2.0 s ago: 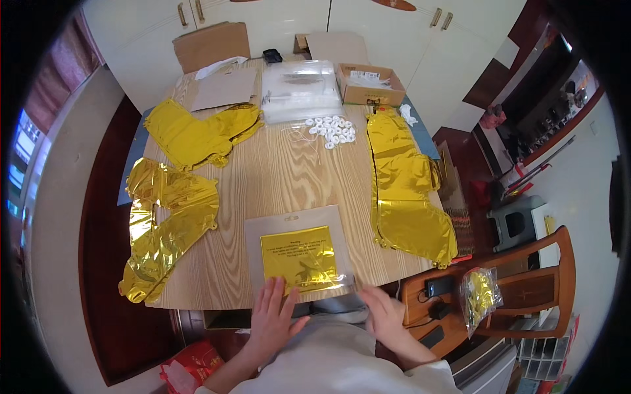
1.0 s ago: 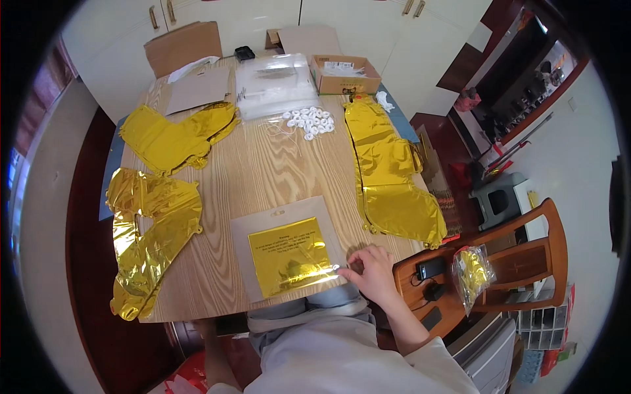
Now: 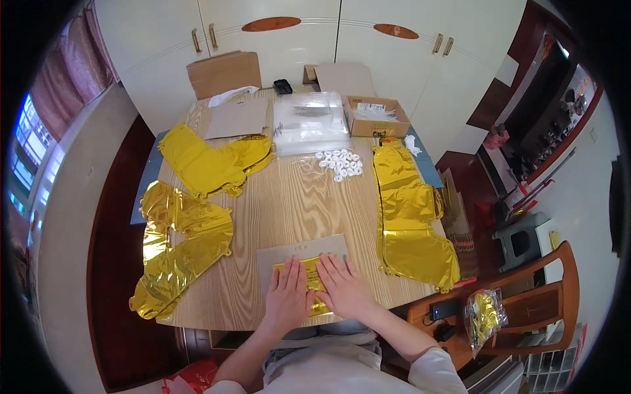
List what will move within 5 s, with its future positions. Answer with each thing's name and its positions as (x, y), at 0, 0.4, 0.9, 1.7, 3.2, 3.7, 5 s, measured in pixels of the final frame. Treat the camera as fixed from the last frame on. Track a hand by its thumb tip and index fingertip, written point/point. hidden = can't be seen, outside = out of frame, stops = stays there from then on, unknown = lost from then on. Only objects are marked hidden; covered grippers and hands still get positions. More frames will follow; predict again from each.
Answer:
clear packet with folded gold foil and cardboard: (308, 279) (302, 281) (306, 269) (419, 330) hidden hidden hidden
left hand: (312, 293)/(300, 265) (278, 278)/(251, 253) (256, 270)/(257, 256) (369, 344)/(380, 337) (354, 343)/(358, 337) (355, 342)/(357, 337) (218, 248)/(209, 227)
right hand: (317, 293)/(321, 263) (318, 293)/(329, 257) (342, 283)/(391, 232) (451, 333)/(452, 316) (430, 254)/(431, 253) (423, 259)/(422, 263) (238, 255)/(232, 237)

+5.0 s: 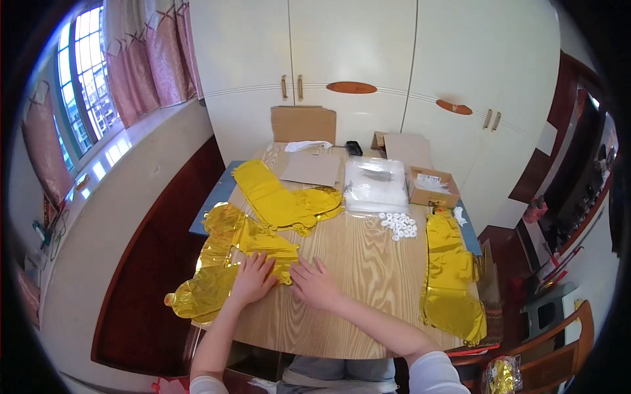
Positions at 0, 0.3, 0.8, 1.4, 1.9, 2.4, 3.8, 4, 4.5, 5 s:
gold foil letter A balloon: (235, 261) (235, 261) (241, 264) (242, 264) (244, 262) (220, 263) (153, 206) (240, 282) (315, 285) (358, 293)
left hand: (275, 278)/(271, 258) (277, 284)/(272, 262) (276, 276)/(274, 272) (276, 273)/(265, 279) (249, 245)/(241, 246) (167, 224)/(164, 225) (88, 206)/(91, 209) (184, 342)/(178, 352) (249, 196)/(245, 191) (328, 235)/(323, 227)
right hand: (296, 288)/(293, 271) (287, 284)/(284, 271) (294, 274)/(292, 258) (291, 283)/(283, 267) (287, 286)/(285, 272) (283, 290)/(280, 271) (285, 289)/(286, 262) (293, 296)/(307, 240) (363, 317)/(360, 314) (409, 322)/(416, 313)

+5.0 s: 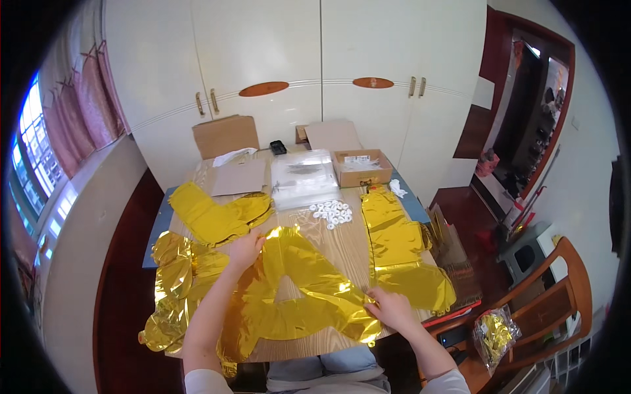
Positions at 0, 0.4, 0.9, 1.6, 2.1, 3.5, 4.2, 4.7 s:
gold foil letter A balloon: (296, 291) (307, 297) (250, 325) stops
gold foil letter balloon: (398, 256) (398, 256) (398, 257) (417, 248) (498, 210) (319, 286) (313, 287) (297, 293)
left hand: (263, 239)/(257, 232) (295, 296)/(293, 268) (343, 285)/(345, 267) (390, 288)/(397, 252) (391, 289)/(398, 253) (273, 253)/(275, 234) (284, 249)/(276, 215) (258, 260)/(266, 247)
right hand: (366, 305)/(371, 295) (388, 294)/(392, 272) (400, 280)/(401, 283) (444, 234)/(440, 235) (523, 203)/(518, 198) (312, 342)/(310, 336) (314, 351)/(307, 344) (314, 333)/(312, 323)

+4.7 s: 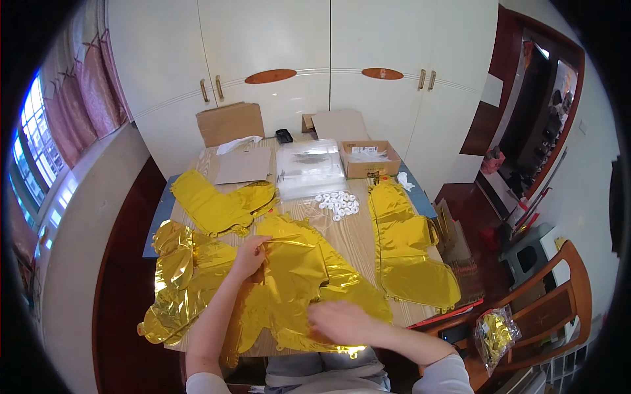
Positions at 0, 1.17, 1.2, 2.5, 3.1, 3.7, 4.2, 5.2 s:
left hand: (261, 251)/(270, 238) (300, 284)/(298, 254) (300, 285)/(298, 254) (299, 285)/(298, 255) (256, 242)/(252, 226) (225, 238)/(221, 229) (234, 224)/(226, 222) (222, 219)/(220, 218)
right hand: (317, 328)/(315, 318) (339, 277)/(335, 248) (339, 280)/(337, 249) (347, 277)/(334, 265) (319, 260)/(306, 246) (256, 220)/(256, 220) (248, 215)/(251, 210) (233, 233)/(238, 228)

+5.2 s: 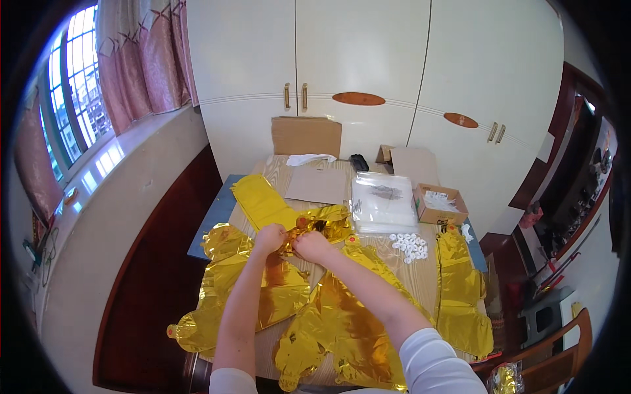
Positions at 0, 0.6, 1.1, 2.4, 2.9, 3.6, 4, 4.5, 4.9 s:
gold foil V-shaped letter balloon: (289, 222) (289, 222) (288, 221) (290, 211) (220, 160) (276, 209) (323, 212) (399, 319) (374, 328)
left hand: (287, 235)/(284, 233) (282, 235)/(282, 236) (285, 241)/(281, 238) (262, 175)/(262, 176) (181, 113)/(179, 108) (247, 170)/(248, 165) (310, 158)/(313, 151) (347, 350)/(361, 346) (343, 376)/(349, 370)
right hand: (296, 252)/(302, 247) (296, 244)/(295, 243) (292, 238)/(296, 239) (291, 252)/(288, 241) (288, 252)/(285, 241) (291, 248)/(311, 199) (392, 191)/(391, 186) (440, 343)/(437, 341) (412, 375)/(407, 372)

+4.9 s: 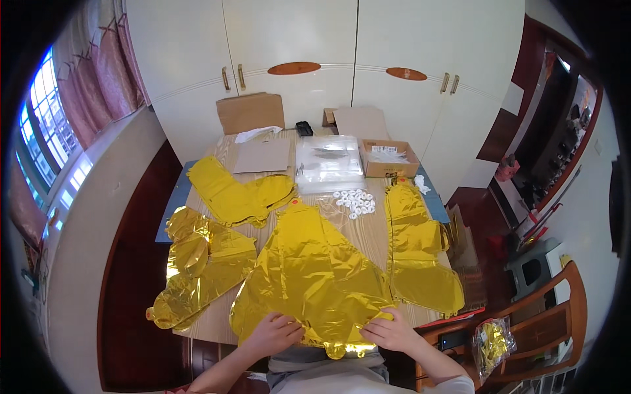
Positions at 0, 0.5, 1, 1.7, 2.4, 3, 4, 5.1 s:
left hand: (298, 337)/(302, 330) (323, 294)/(323, 263) (329, 297)/(332, 265) (327, 301)/(329, 266) (325, 301)/(316, 264) (326, 302)/(310, 270) (323, 278)/(332, 262) (324, 295)/(335, 261)
right hand: (371, 334)/(364, 331) (376, 339)/(370, 336) (358, 280)/(357, 265) (336, 258)/(347, 242) (342, 280)/(332, 265) (331, 276)/(329, 251) (332, 285)/(327, 243) (400, 352)/(408, 346)

